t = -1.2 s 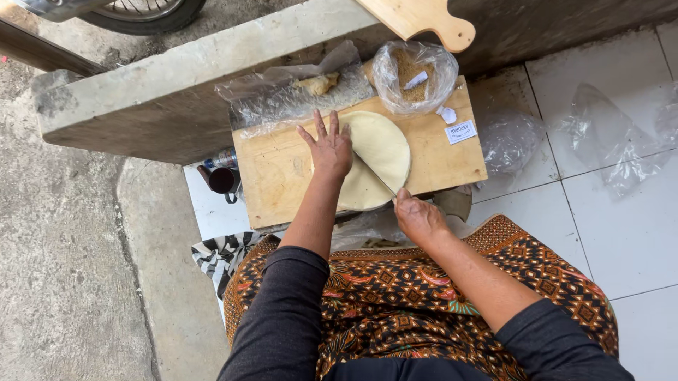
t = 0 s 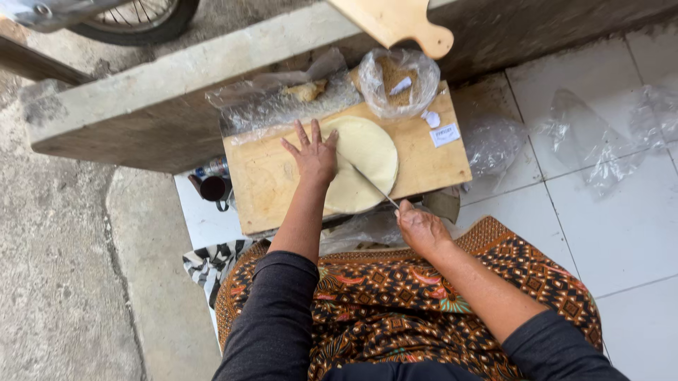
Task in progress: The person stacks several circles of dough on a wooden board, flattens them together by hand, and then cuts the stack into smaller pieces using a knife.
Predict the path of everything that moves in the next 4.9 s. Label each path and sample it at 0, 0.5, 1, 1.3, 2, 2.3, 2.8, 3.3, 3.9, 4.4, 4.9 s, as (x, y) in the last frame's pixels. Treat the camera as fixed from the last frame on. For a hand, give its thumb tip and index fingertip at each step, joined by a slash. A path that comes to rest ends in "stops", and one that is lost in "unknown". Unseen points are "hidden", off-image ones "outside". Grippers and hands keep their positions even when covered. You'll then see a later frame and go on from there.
steel knife with dark handle: (381, 193) (382, 190) (380, 192) (383, 193) (386, 196) (388, 198) (393, 203) (429, 223) (403, 194) (408, 193) (415, 194)
left hand: (328, 155)/(335, 130) (333, 169)/(334, 132) (338, 156)/(339, 131) (367, 195)/(355, 153) (371, 201)/(353, 150) (371, 203)/(353, 152) (370, 202)/(353, 152) (371, 201)/(354, 151) (370, 198)/(357, 155) (352, 177)/(357, 154) (360, 181)/(367, 166)
right hand: (400, 215)/(411, 219) (399, 214)/(411, 216) (398, 215)/(409, 216) (399, 216)/(411, 217) (406, 220)/(416, 221) (406, 220)/(417, 223) (408, 223)/(419, 225) (445, 246)/(458, 247) (417, 214)/(429, 217) (423, 219)/(432, 222) (427, 218)/(439, 220)

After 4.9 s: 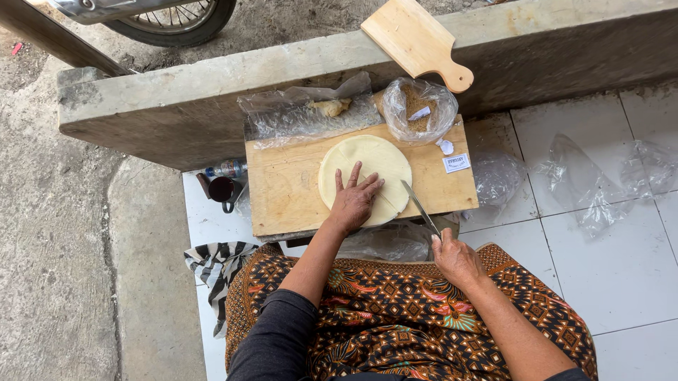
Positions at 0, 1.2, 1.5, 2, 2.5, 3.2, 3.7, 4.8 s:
steel knife with dark handle: (425, 215) (415, 208) (401, 195) (399, 198) (395, 196) (393, 198) stops
left hand: (374, 195)/(382, 182) (343, 172)/(326, 154) (351, 173)/(327, 165) (352, 173)/(332, 166) (349, 173)/(335, 167) (340, 174)/(333, 166) (339, 180)/(329, 191) (334, 204)/(324, 203)
right hand: (435, 239)/(445, 242) (428, 235)/(436, 240) (412, 221)/(423, 224) (410, 224)/(421, 226) (408, 223)/(418, 225) (406, 224)/(416, 224) stops

